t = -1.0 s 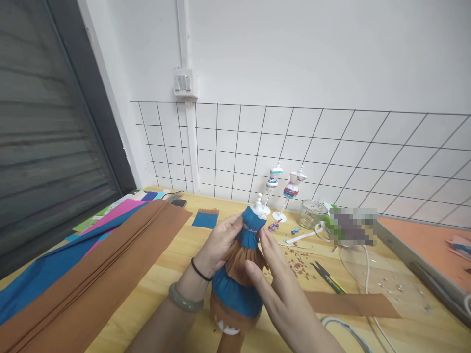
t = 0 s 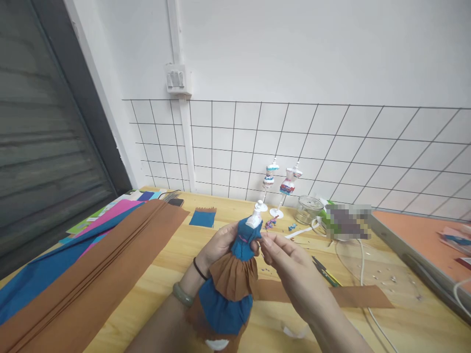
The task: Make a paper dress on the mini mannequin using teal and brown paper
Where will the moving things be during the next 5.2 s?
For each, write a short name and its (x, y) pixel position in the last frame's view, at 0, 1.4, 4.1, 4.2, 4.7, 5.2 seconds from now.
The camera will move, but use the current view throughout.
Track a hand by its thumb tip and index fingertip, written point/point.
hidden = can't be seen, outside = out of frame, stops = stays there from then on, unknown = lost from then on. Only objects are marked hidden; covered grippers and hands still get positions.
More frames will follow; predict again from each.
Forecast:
mini mannequin in teal and brown dress: (233, 275) (234, 278) (238, 278) (241, 279) (249, 263) (253, 259)
left hand: (245, 226)/(256, 234) (247, 228)/(255, 236) (259, 226)/(267, 225) (256, 226)/(264, 220) (255, 222)/(256, 208) (261, 229)/(268, 226)
right hand: (263, 237)/(260, 252) (257, 242)/(255, 257) (259, 249)/(262, 256) (260, 248)/(268, 260) (266, 236)/(274, 250) (264, 233)/(265, 242)

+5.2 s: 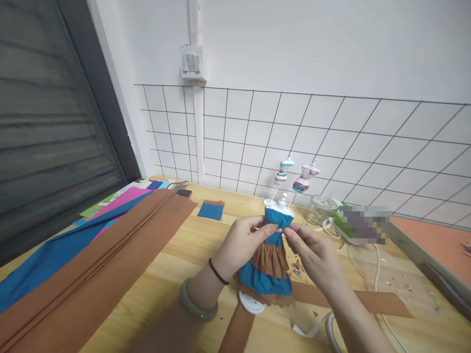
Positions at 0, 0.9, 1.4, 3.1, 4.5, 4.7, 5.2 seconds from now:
mini mannequin in teal and brown dress: (269, 256) (212, 216) (224, 221) (224, 228) stops
roll of white tape: (332, 331) (332, 331) (332, 331) (329, 322) (337, 327) (342, 327) (345, 339)
narrow brown paper strip: (302, 292) (302, 292) hidden (275, 307) stops
left hand: (281, 226)/(287, 224) (222, 193)/(220, 190) (231, 203)/(230, 199) (231, 229)/(235, 218) (287, 250)/(288, 264) (288, 253)/(286, 258) (295, 259)/(298, 264)
right hand: (283, 230)/(282, 239) (274, 256)/(268, 255) unknown

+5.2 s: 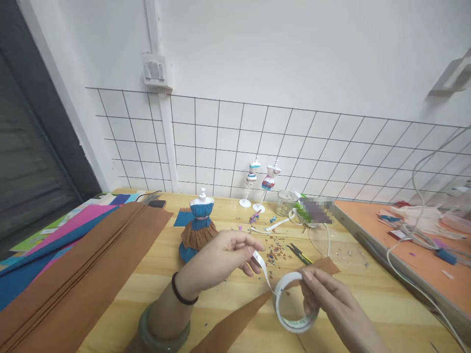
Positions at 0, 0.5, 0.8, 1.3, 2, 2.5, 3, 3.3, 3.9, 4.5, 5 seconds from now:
mini mannequin in teal and brown dress: (199, 230) (199, 230) (199, 230) (199, 230) (199, 230) (199, 230) (199, 230) (197, 237) (213, 248) (219, 251) (220, 252)
roll of white tape: (297, 302) (260, 311) (286, 303) (269, 313) (279, 311) (275, 295) (245, 274) (227, 258) (240, 259) (244, 260) (244, 260)
left hand: (263, 249)/(267, 253) (292, 274)/(292, 273) (286, 263)/(285, 261) (291, 271)/(291, 263) (255, 263)/(264, 250) (252, 252)/(261, 261) (194, 212)/(185, 196) (210, 224)/(208, 200) (226, 219)/(226, 212) (233, 224)/(233, 210) (235, 224)/(234, 211)
right hand: (302, 270)/(305, 296) (288, 280)/(274, 268) (291, 293)/(300, 278) (278, 279)/(279, 272) (275, 273)/(274, 289) (273, 271)/(264, 256) (246, 246)/(242, 253) (228, 231)/(227, 239) (233, 226)/(241, 233) (237, 220)/(246, 229) (236, 218)/(246, 227)

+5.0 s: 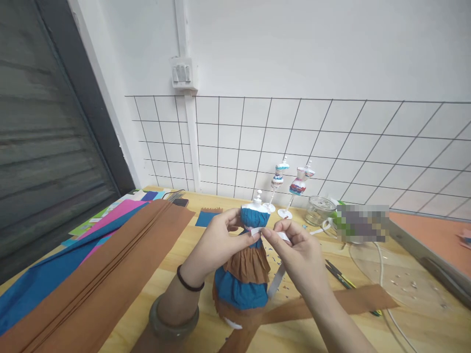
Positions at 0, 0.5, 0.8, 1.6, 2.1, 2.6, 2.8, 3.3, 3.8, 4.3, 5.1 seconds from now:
roll of white tape: (277, 280) (279, 282) (279, 282) (278, 285) (278, 287) (279, 288) (279, 290) (280, 291) (279, 288) (285, 280) (283, 279)
left hand: (263, 234)/(262, 218) (263, 234)/(263, 218) (264, 235)/(265, 222) (263, 241)/(268, 218) (261, 242)/(267, 223) (258, 235)/(252, 215) (254, 230)/(245, 227) (249, 224)/(247, 229) stops
right hand: (264, 227)/(276, 238) (266, 229)/(277, 239) (263, 227)/(277, 238) (263, 226)/(269, 225) (258, 229)/(258, 221) (260, 228)/(262, 219) (260, 229)/(262, 221) (262, 231)/(260, 224) (265, 232)/(258, 223) (268, 235)/(256, 230) (267, 234)/(259, 241)

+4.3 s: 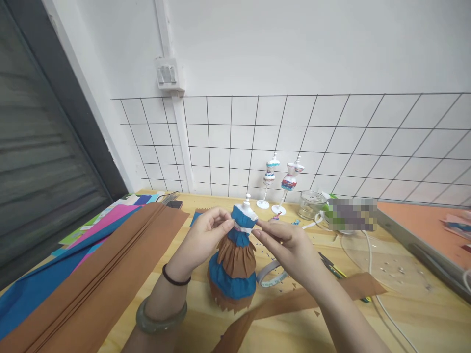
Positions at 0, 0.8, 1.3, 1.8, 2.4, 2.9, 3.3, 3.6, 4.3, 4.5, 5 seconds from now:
mini mannequin in teal and brown dress: (236, 258) (237, 260) (233, 271) (235, 276) (233, 261) (232, 268) (238, 265) (236, 252) (235, 256) (235, 259) (234, 264)
roll of white tape: (272, 275) (271, 274) (273, 283) (268, 288) (264, 282) (263, 285) (264, 282) (264, 298) (268, 289) (268, 286) (265, 282)
left hand: (236, 220)/(233, 226) (238, 219)/(234, 225) (240, 219)/(234, 227) (246, 222)/(239, 227) (236, 219)/(232, 226) (257, 257)/(256, 247) (256, 242)/(254, 226) (244, 231)/(246, 212) (247, 232)/(249, 219) (249, 233)/(249, 219) (252, 239)/(255, 226)
right hand: (256, 232)/(246, 228) (256, 231)/(248, 239) (255, 237)/(252, 238) (255, 240)/(259, 216) (252, 234)/(251, 232) (254, 238)/(250, 232) (255, 241)/(250, 233) (255, 239)/(258, 209) (256, 235)/(263, 204) stops

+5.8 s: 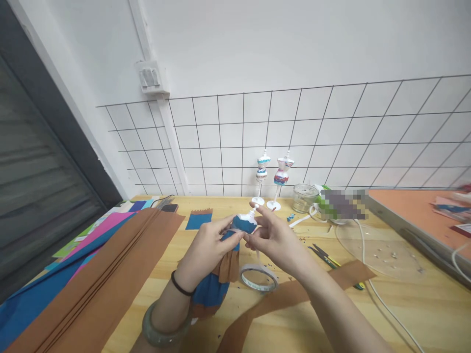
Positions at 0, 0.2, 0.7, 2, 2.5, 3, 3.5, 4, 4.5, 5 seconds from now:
mini mannequin in teal and brown dress: (224, 264) (218, 261) (206, 261) (205, 256) (207, 259) (209, 263) (210, 262) (211, 261) (211, 262) (214, 267)
roll of white tape: (258, 278) (257, 279) (250, 285) (244, 272) (241, 272) (254, 269) (259, 273) (256, 274) (248, 267) (252, 292)
left hand: (243, 232)/(250, 225) (237, 235)/(243, 226) (230, 235)/(235, 227) (222, 222)/(225, 223) (224, 223)/(226, 227) (225, 224)/(230, 230) (225, 223)/(230, 226) (227, 223)/(229, 223) (227, 223)/(229, 228) (231, 228)/(232, 234)
right hand: (243, 236)/(246, 206) (243, 243)/(242, 212) (250, 247)/(239, 223) (232, 232)/(231, 238) (233, 230)/(232, 239) (234, 231)/(236, 238) (235, 231)/(238, 238) (236, 232)/(240, 232) (236, 234)/(235, 239) (236, 234)/(246, 246)

